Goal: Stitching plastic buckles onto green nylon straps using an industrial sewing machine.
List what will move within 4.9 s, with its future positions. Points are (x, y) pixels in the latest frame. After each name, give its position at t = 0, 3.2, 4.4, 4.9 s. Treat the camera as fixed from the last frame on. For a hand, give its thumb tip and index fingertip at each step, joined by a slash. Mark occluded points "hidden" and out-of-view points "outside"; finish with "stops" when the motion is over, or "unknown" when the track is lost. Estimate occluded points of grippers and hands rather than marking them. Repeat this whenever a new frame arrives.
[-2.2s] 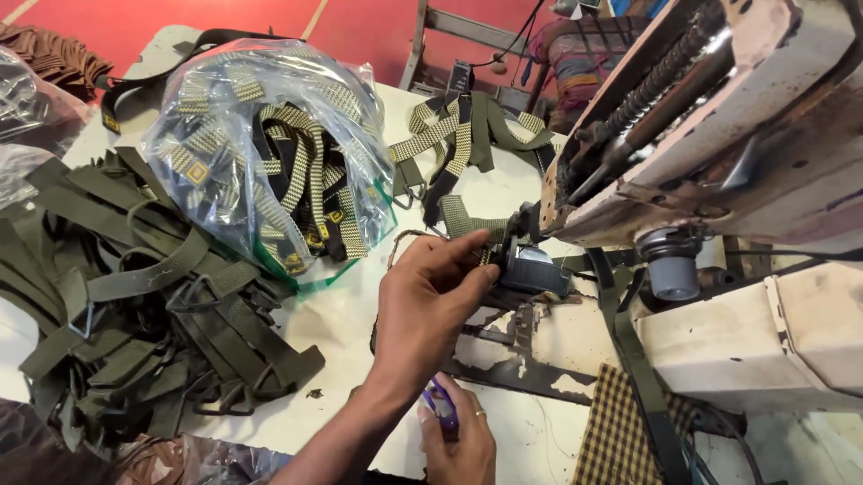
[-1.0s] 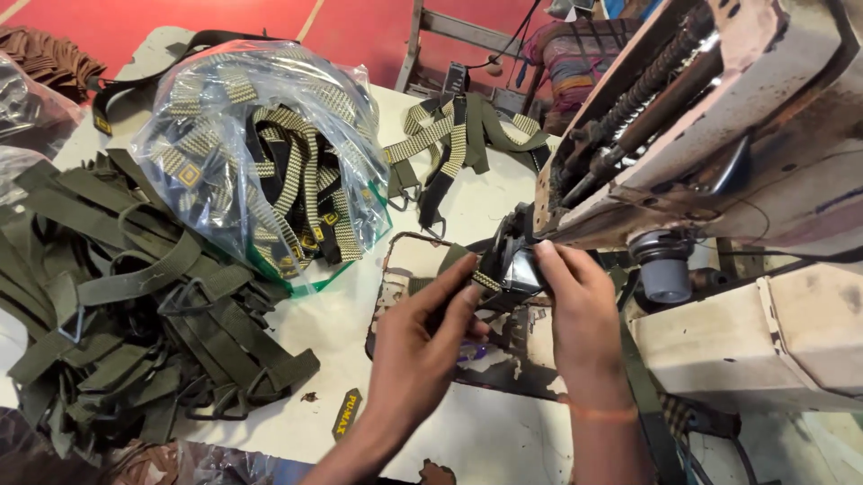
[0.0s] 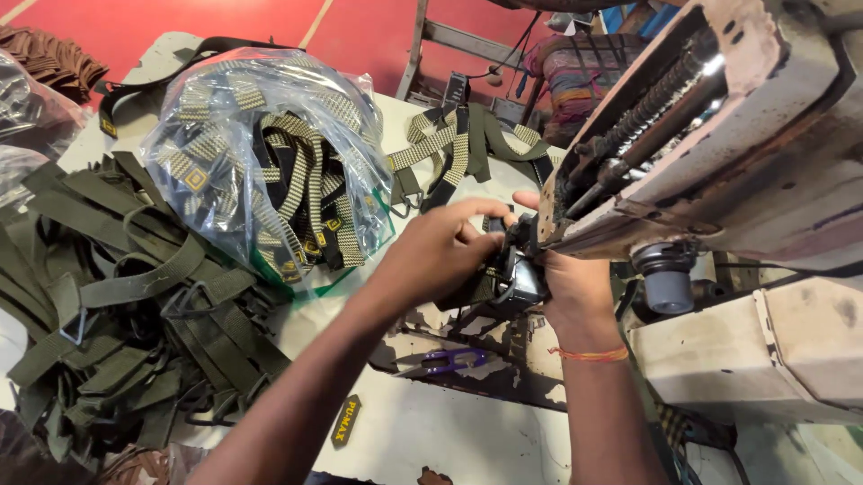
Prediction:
joined green and checkered strap with buckle: (496, 263) (463, 252) stops
left hand: (492, 240)/(504, 211) (71, 313)/(52, 305) (126, 286)/(145, 299) (171, 270)/(150, 288)
right hand: (503, 229)/(522, 200) (351, 428)/(349, 398) (224, 294)/(202, 280) (226, 296)/(175, 274)

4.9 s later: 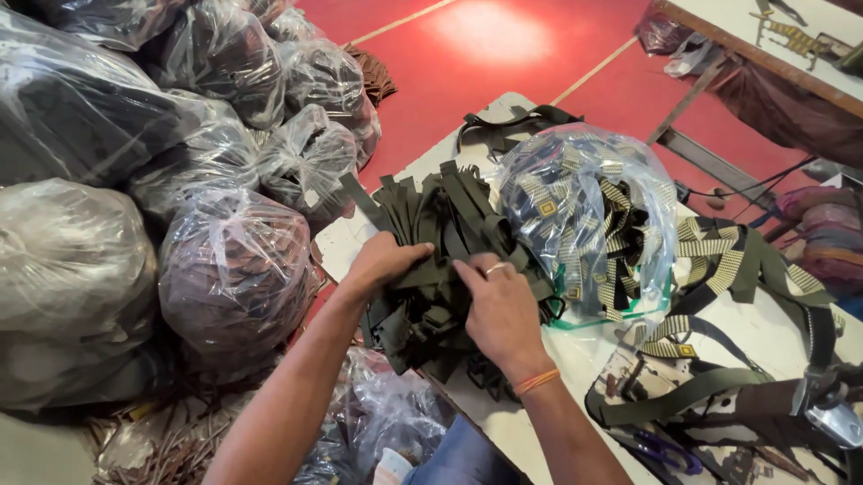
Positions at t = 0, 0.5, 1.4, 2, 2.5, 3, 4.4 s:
bundle of green straps with buckles: (405, 276) (402, 272) (370, 273) (349, 329) outside outside (602, 467)
left hand: (436, 254)/(398, 258) (433, 258)/(371, 235) (381, 250)/(365, 241) (360, 304)/(362, 289) (657, 458)/(624, 430) outside outside
right hand: (484, 293)/(458, 260) (484, 302)/(465, 286) (473, 310)/(459, 297) (494, 354)/(492, 312) outside outside (680, 473)/(672, 460)

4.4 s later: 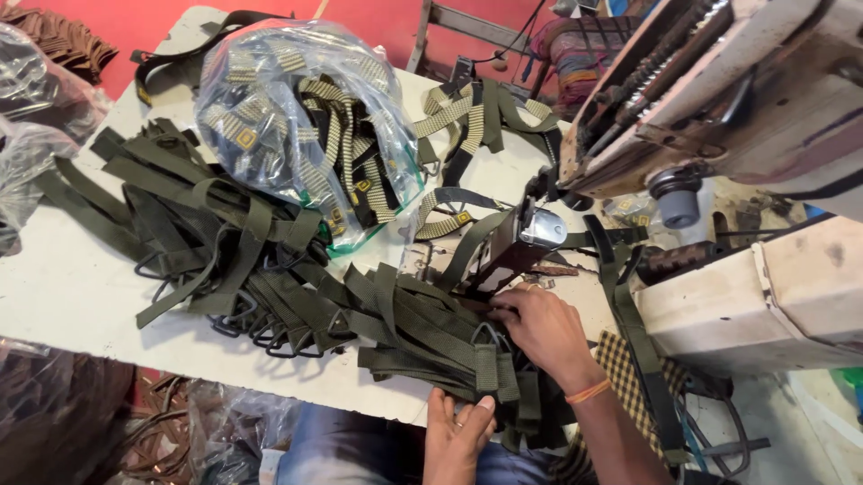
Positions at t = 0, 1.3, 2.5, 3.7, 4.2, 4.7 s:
purple thread snips: hidden (524, 304) (640, 359) stops
bundle of green straps with buckles: (445, 344) (461, 345) (458, 327) stops
black and cream checkered strap: hidden hidden hidden (374, 195) (422, 267) (484, 359)
left hand: (483, 409)/(452, 387) (484, 404)/(456, 381) (419, 304)/(436, 272) (312, 147)/(318, 119) unknown
right hand: (503, 315)/(498, 307) (548, 317)/(553, 302) (517, 395)/(526, 375) (508, 351)/(492, 319) (558, 436)/(523, 412) (477, 478)/(457, 456)

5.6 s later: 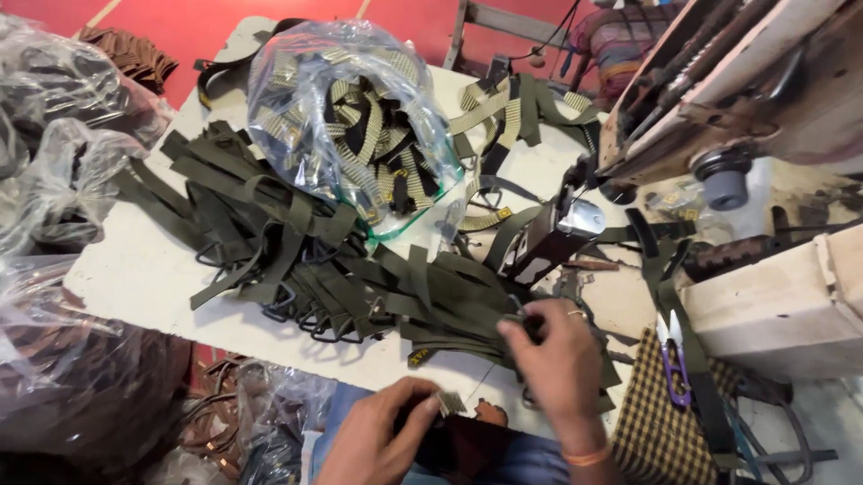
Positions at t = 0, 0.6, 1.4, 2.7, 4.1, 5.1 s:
black and cream checkered strap: (445, 403) (534, 415) (544, 442) (542, 459) (533, 396) (509, 209)
green nylon strap with buckle: (523, 321) (526, 461) (531, 471) outside (535, 436) (532, 233)
left hand: (428, 405)/(436, 398) (530, 413)/(535, 407) (543, 440)/(542, 419) (529, 466)/(543, 460) (536, 395)/(530, 385) (535, 188)/(527, 210)
right hand: (509, 323)/(531, 311) (568, 448)/(554, 414) (555, 454)/(542, 425) (550, 467)/(543, 447) (552, 420)/(550, 386) (576, 215)/(571, 190)

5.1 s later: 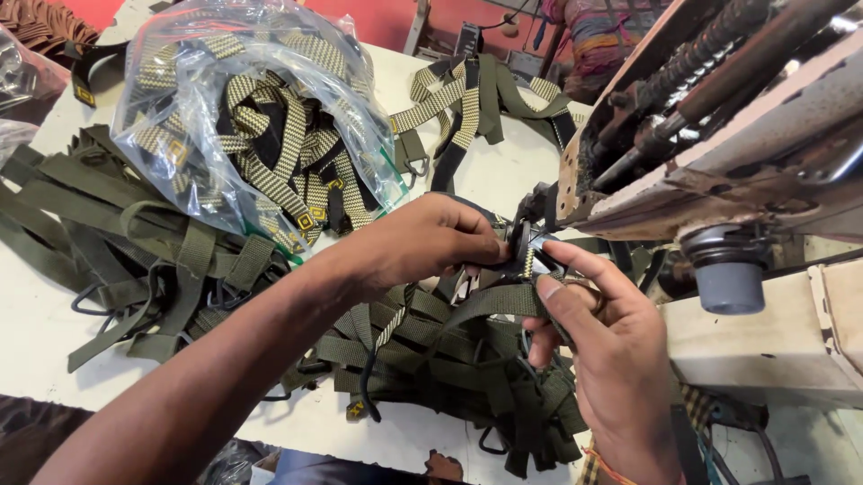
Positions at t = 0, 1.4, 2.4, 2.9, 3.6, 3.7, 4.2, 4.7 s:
purple thread snips: hidden (630, 392) (543, 459) (431, 337) (649, 400) (632, 408) (648, 463) (648, 463)
joined green and checkered strap with buckle: (465, 230) (465, 230) (445, 221) (404, 221) outside (446, 119) stops
black and cream checkered strap: (465, 276) (474, 355) (486, 362) (486, 362) (486, 362) (486, 362) (529, 287) (534, 301)
green nylon strap with buckle: (496, 299) (532, 273) (543, 290) (543, 290) (543, 290) (543, 290) (538, 239) (470, 223)
left hand: (499, 249)/(489, 277) (479, 299)/(487, 248) (436, 246)/(435, 228) (384, 242)/(377, 234) (502, 90)/(476, 38) (511, 171)/(518, 141) (488, 251)/(499, 220) (486, 282)/(480, 242)
right hand: (549, 293)/(543, 252) (620, 416)/(634, 398) (564, 441)/(530, 423) (461, 322)/(415, 325) (633, 429)/(618, 421) (616, 427)/(623, 416) (522, 341)/(543, 305) (563, 309)/(539, 274)

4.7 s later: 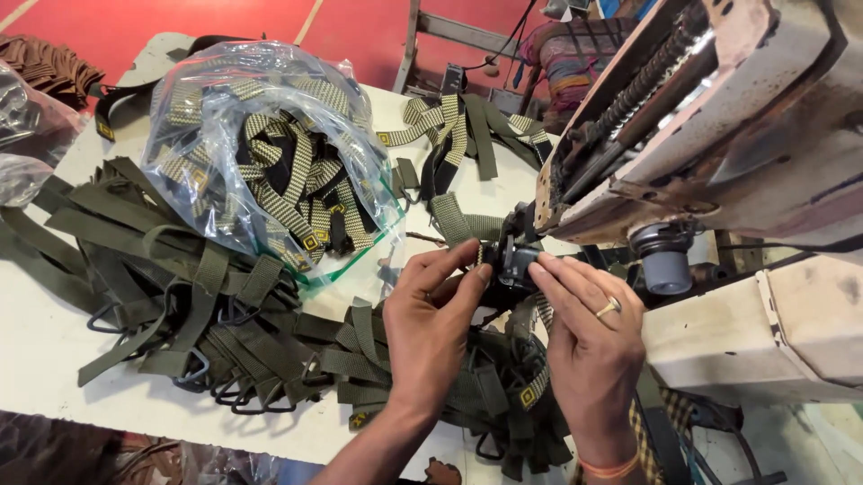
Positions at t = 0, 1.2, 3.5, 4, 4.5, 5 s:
black and cream checkered strap: (526, 290) (499, 273) (479, 226) (447, 250) stops
green nylon strap with buckle: (469, 226) (460, 256) (559, 277) hidden hidden hidden
left hand: (484, 277)/(478, 243) (476, 306)/(484, 268) (525, 254)/(516, 217) (413, 327)/(416, 304) (212, 337)/(189, 327) (289, 249)/(312, 231)
right hand: (551, 299)/(530, 267) (521, 225)/(506, 204) unknown

